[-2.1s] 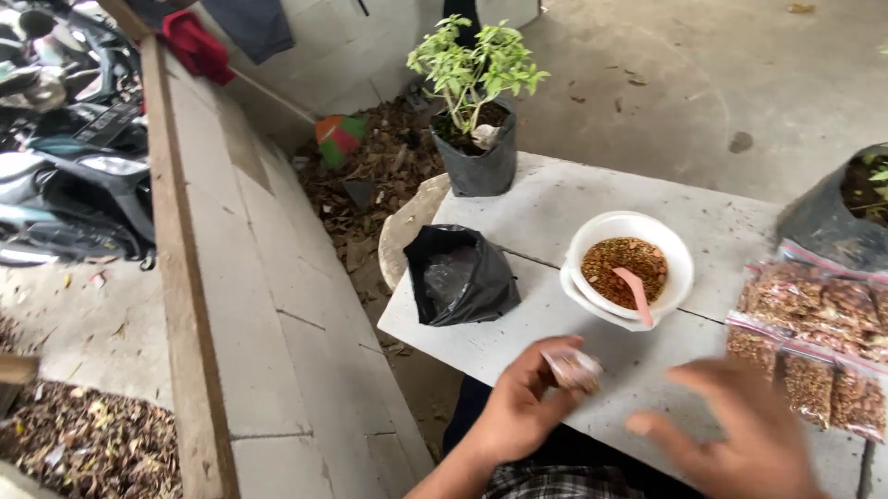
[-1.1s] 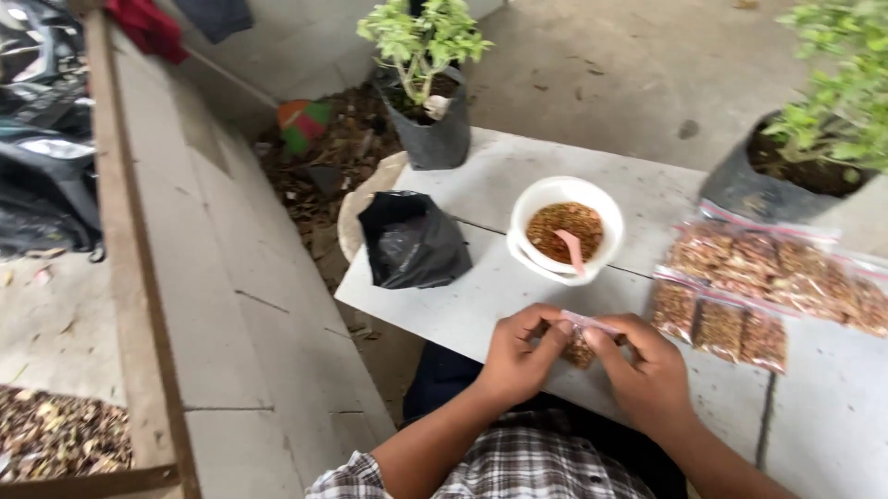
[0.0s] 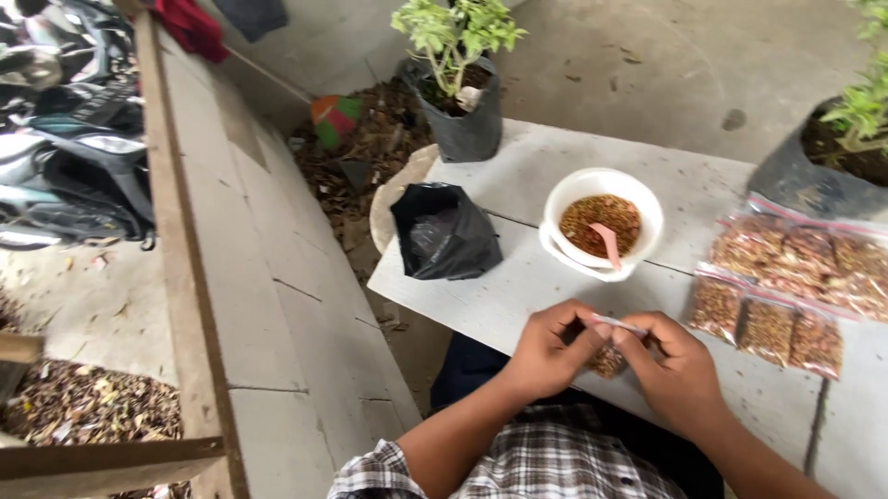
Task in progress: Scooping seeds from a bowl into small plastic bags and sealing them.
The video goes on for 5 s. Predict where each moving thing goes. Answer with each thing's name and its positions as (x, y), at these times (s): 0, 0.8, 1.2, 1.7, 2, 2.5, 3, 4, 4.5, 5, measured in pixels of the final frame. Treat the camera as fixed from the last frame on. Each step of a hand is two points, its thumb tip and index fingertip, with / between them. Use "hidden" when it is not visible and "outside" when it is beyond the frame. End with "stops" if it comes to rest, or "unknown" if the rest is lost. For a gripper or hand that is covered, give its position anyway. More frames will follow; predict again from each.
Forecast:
small clear zip bag of seeds: (609, 347) (615, 352) (632, 342) (611, 328) (625, 322) (737, 299) (731, 298) hidden hidden (707, 297)
pink plastic spoon: (608, 241) (608, 241) (608, 241) (608, 241) (608, 241) (608, 241) (608, 241) (618, 238) (621, 246) (625, 254)
white plastic bowl of seeds: (602, 222) (602, 222) (602, 222) (602, 222) (602, 222) (602, 222) (602, 222) (603, 227) (605, 271) (615, 269)
left hand: (607, 327)/(603, 330) (601, 325)/(601, 335) (626, 355)/(619, 324) (603, 310)/(603, 319) (588, 310)/(598, 307) (605, 325)/(608, 315) (609, 325)/(612, 312) (597, 276)/(566, 242) (602, 331)/(562, 280) (605, 327)/(576, 254)
right hand: (620, 336)/(617, 332) (624, 336)/(648, 359) (657, 312)/(646, 340) (607, 352)/(612, 335) (625, 358)/(629, 334) (734, 327)/(752, 312) (708, 317)/(699, 295) (617, 241)/(602, 225) (624, 270)/(599, 254) (661, 260)/(620, 250)

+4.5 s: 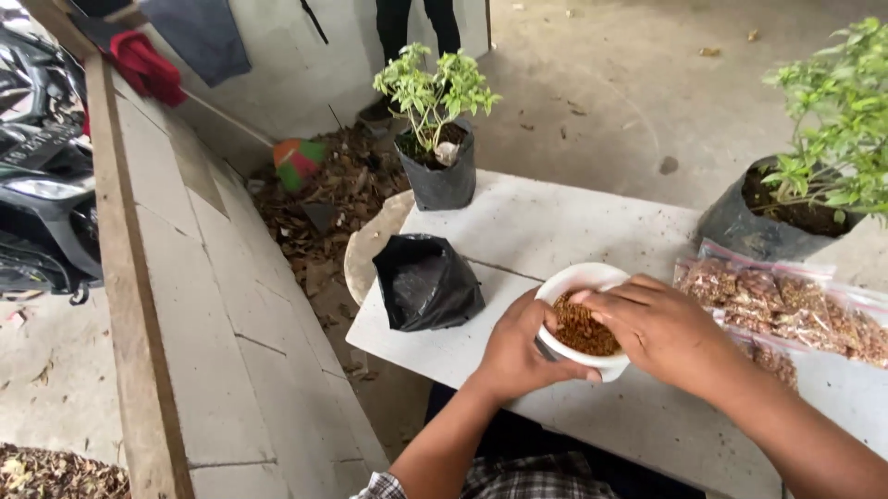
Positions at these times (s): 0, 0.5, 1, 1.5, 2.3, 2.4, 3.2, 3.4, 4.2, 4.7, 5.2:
small clear zip bag of seeds: hidden hidden hidden hidden hidden hidden (447, 279) (543, 358) (607, 426) (620, 435) (619, 442)
pink plastic spoon: (599, 294) (604, 301) (625, 318) (615, 309) (599, 293) (599, 297) (613, 310) stops
left hand: (592, 380)/(549, 330) (593, 375)/(559, 303) (591, 366)/(551, 315) (598, 364)/(558, 303) (406, 276)/(410, 292) (412, 282)/(423, 280) (437, 277)/(442, 294) (525, 341)/(557, 359) (635, 443)/(634, 428) (616, 445)/(595, 422) (622, 447)/(628, 409)
right hand: (605, 317)/(581, 302) (639, 309)/(602, 300) (650, 323)/(638, 319) (641, 307)/(625, 302) (624, 333)/(600, 305) (622, 343)/(601, 309) (643, 345)/(643, 322) (645, 372)/(630, 346) (627, 451)/(608, 383) (628, 423)/(627, 437) (627, 439)/(678, 455)

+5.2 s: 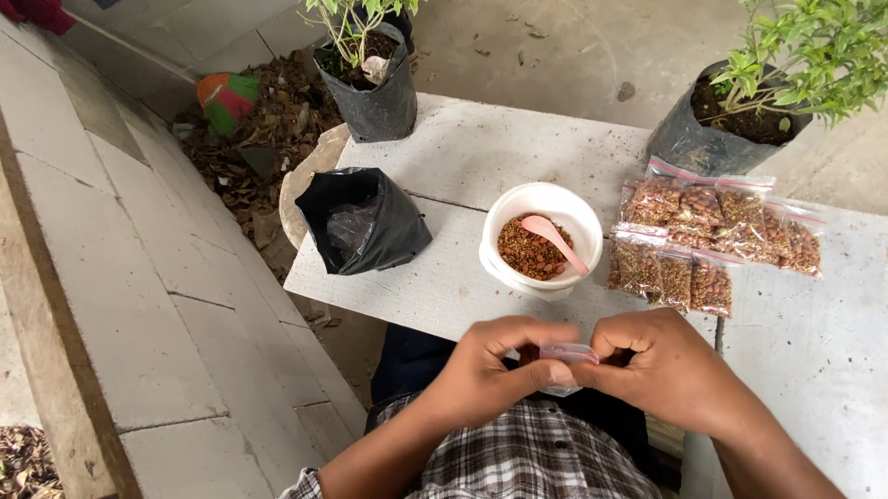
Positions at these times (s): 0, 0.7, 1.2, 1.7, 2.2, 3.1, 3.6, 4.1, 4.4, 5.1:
small clear zip bag of seeds: (563, 367) (562, 369) (582, 403) (579, 408) (593, 385) (558, 399) (532, 339) (485, 290) stops
left hand: (564, 373)/(572, 335) (540, 356)/(550, 357) (567, 378)/(580, 382) (567, 394)/(575, 390) (567, 387)/(563, 376) (552, 395)/(548, 386) (548, 366)/(550, 306) (498, 306)/(483, 266) (498, 305)/(484, 268) (501, 295)/(487, 260)
right hand: (573, 363)/(620, 374) (558, 399)/(594, 379) (581, 430)/(556, 369) (575, 409)/(586, 400) (593, 374)/(574, 341) (568, 393)/(576, 392) (555, 352)/(551, 346) (559, 260)/(584, 240) (565, 243)/(585, 243) (568, 256)/(565, 252)

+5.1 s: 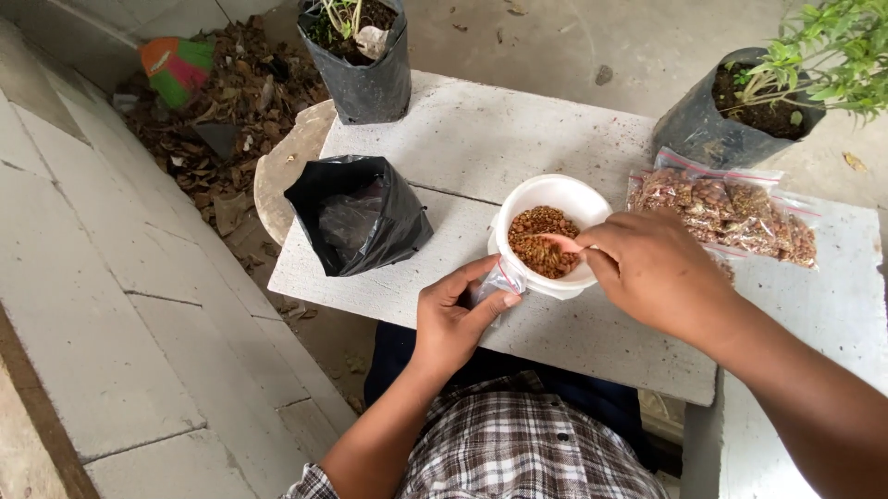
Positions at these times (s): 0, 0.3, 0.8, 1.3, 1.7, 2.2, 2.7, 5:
small clear zip bag of seeds: (497, 288) (497, 286) (497, 285) (497, 285) (499, 284) (505, 289) (512, 305) (470, 292)
pink plastic spoon: (561, 243) (567, 256) (585, 245) (581, 249) (571, 259) (567, 273) (562, 295) hidden
left hand: (518, 295)/(501, 257) (521, 297)/(503, 259) (528, 297)/(509, 256) (528, 298)/(507, 258) (517, 301)/(501, 260) (519, 306)/(505, 270) (526, 328)/(515, 285) (498, 296)/(490, 279)
right hand: (588, 253)/(583, 248) (591, 251)/(582, 255) (614, 250)/(600, 246) (621, 255)/(604, 246) (604, 258)/(594, 260) (597, 269)/(587, 273) (580, 284)/(569, 289) unknown

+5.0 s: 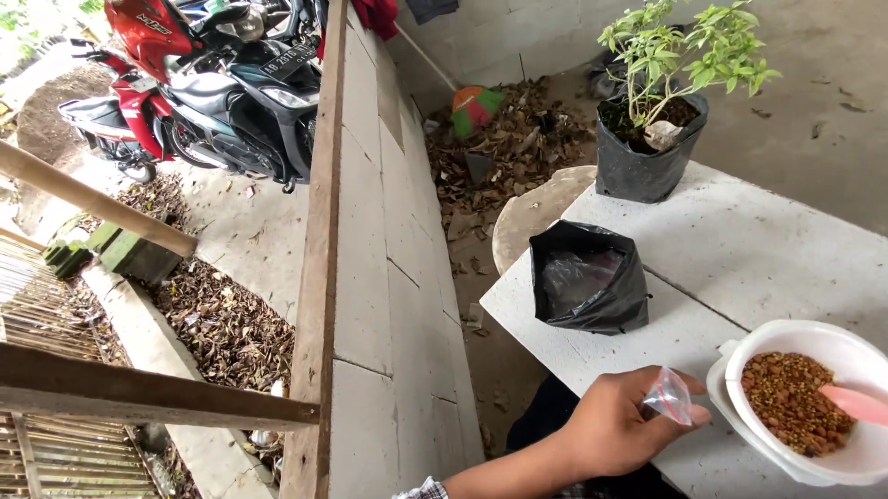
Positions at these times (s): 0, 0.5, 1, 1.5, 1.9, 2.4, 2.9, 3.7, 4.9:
small clear zip bag of seeds: (669, 398) (686, 420) (694, 424) (723, 431) (711, 420) (719, 427) (705, 414) (700, 412) (714, 435)
pink plastic spoon: hidden hidden (842, 430) (872, 451) (881, 446) (884, 442) (879, 436) (871, 430) (798, 446)
left hand: (702, 418)/(697, 396) (694, 448)/(704, 395) (704, 456)/(696, 407) (748, 469)/(741, 423) (742, 460)/(715, 388) (743, 457)/(735, 429) (724, 437)/(726, 408) (716, 428)/(717, 416) (736, 466)/(738, 427)

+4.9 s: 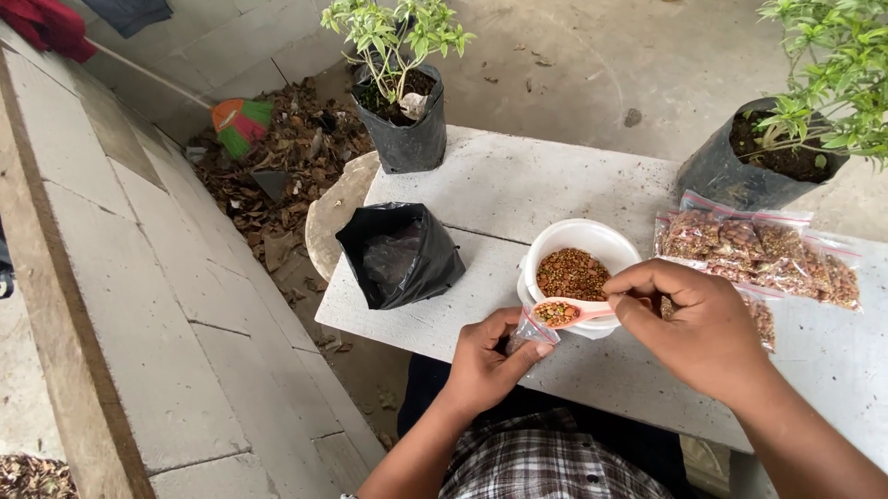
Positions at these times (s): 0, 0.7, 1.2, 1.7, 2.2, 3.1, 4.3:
pink plastic spoon: (577, 310) (562, 318) (558, 307) (618, 277) (611, 295) (601, 297) (575, 328)
left hand: (550, 347)/(542, 317) (552, 352)/(541, 320) (552, 354)/(544, 324) (521, 325)/(533, 321) (533, 333)/(537, 327) (522, 323)/(531, 320) (517, 318)/(527, 324)
right hand: (619, 302)/(607, 291) (588, 317)/(569, 296) (592, 317)/(586, 306) (649, 280)/(643, 269) (652, 293)/(644, 281) (652, 294)/(644, 282) (616, 320)/(610, 311)

